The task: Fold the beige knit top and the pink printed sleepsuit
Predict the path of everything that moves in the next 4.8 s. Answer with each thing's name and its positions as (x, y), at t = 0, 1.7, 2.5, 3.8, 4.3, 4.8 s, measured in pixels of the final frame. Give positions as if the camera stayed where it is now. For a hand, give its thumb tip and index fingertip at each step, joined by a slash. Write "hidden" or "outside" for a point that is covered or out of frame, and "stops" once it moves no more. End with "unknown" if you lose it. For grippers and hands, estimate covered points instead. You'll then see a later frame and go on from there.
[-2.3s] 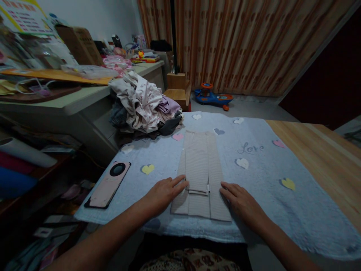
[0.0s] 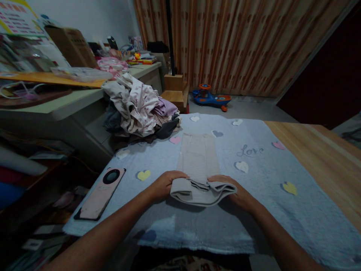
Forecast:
beige knit top: (200, 172) (199, 159) (198, 159) (199, 157) (199, 153) (199, 153)
left hand: (185, 186)/(190, 182) (187, 164)/(189, 156) (188, 155)/(188, 156) (201, 186)/(207, 169) (198, 172)/(199, 163) (198, 175)/(199, 162)

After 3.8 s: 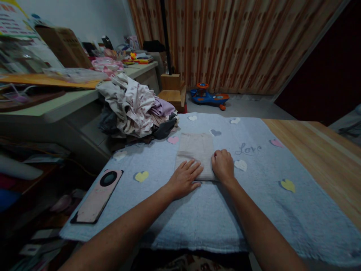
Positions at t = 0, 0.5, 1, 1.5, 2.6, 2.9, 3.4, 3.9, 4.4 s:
left hand: (200, 186)/(205, 169) (196, 172)/(197, 163) (197, 175)/(197, 162) (198, 178)/(198, 163) (192, 168)/(196, 157) (192, 168)/(197, 158) (195, 168)/(197, 158) stops
right hand: (213, 156)/(213, 156) (200, 167)/(199, 157) (199, 169)/(198, 158) stops

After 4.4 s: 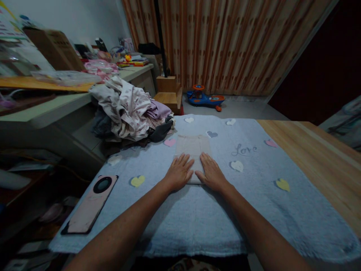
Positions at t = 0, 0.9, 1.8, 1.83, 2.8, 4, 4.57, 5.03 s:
beige knit top: (194, 155) (193, 156) (192, 155) (192, 155) (194, 147) (198, 151) (195, 149) (194, 149)
left hand: (192, 172)/(194, 161) (192, 181)/(192, 164) (174, 179)/(183, 159) (173, 178)/(181, 158) (182, 156)/(184, 155) (180, 156)/(183, 156) (183, 151)/(178, 145) (178, 150)/(177, 144)
right hand: (196, 172)/(199, 157) (196, 182)/(198, 161) (202, 176)/(195, 167) (203, 176)/(195, 167) unknown

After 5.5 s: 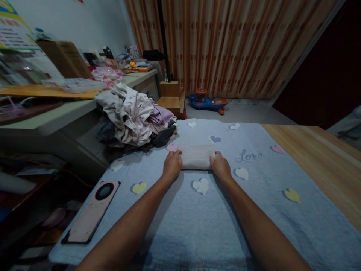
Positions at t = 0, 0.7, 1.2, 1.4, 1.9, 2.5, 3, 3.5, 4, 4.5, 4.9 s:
left hand: (179, 158)/(181, 152) (201, 156)/(200, 149) (199, 156)/(199, 148) (198, 156)/(199, 148) (195, 154)/(197, 148) (195, 154)/(196, 148) (192, 148)/(191, 145) (190, 146)/(189, 144) (194, 153)/(195, 148) (194, 154)/(195, 147) unknown
right hand: (212, 157)/(215, 154) (212, 158)/(215, 152) (204, 155)/(204, 148) (204, 156)/(205, 148) (204, 156)/(204, 149) (200, 156)/(200, 148) (199, 156)/(200, 147) (199, 157)/(201, 148) (199, 157)/(201, 148) (202, 155)/(206, 148) (199, 154)/(199, 147)

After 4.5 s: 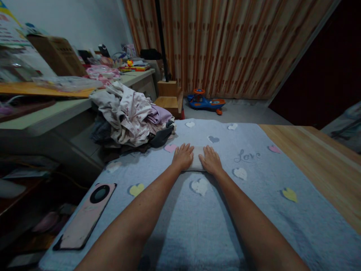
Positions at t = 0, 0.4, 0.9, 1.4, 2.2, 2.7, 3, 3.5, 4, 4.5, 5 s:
beige knit top: (196, 159) (196, 159) (196, 159) (196, 159) (196, 159) (196, 159) (189, 160) (186, 161) (189, 157) (207, 150) (202, 165)
right hand: (200, 155)/(204, 148) (198, 154)/(198, 147) (197, 156)/(198, 147) (197, 156)/(201, 147) (199, 155)/(204, 148) (195, 156)/(197, 148) (194, 156)/(198, 147) (194, 158)/(196, 150) (196, 165)/(193, 150) (209, 147)/(209, 143) (220, 158)/(223, 156)

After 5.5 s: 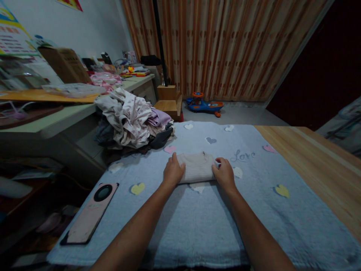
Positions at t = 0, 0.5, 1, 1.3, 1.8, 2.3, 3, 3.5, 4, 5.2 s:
left hand: (183, 163)/(175, 153) (200, 172)/(201, 162) (201, 173)/(201, 162) (202, 173)/(201, 162) (202, 174)/(203, 162) (202, 173)/(204, 163) (196, 167)/(197, 158) (196, 166)/(197, 157) unknown
right hand: (214, 165)/(214, 161) (209, 159)/(212, 159) (211, 159)/(211, 158) (211, 157)/(210, 155) (204, 153)/(207, 155) (207, 154)/(204, 153) (204, 163)/(199, 155) (200, 164)/(199, 154) (200, 164)/(199, 154) (199, 165)/(203, 155)

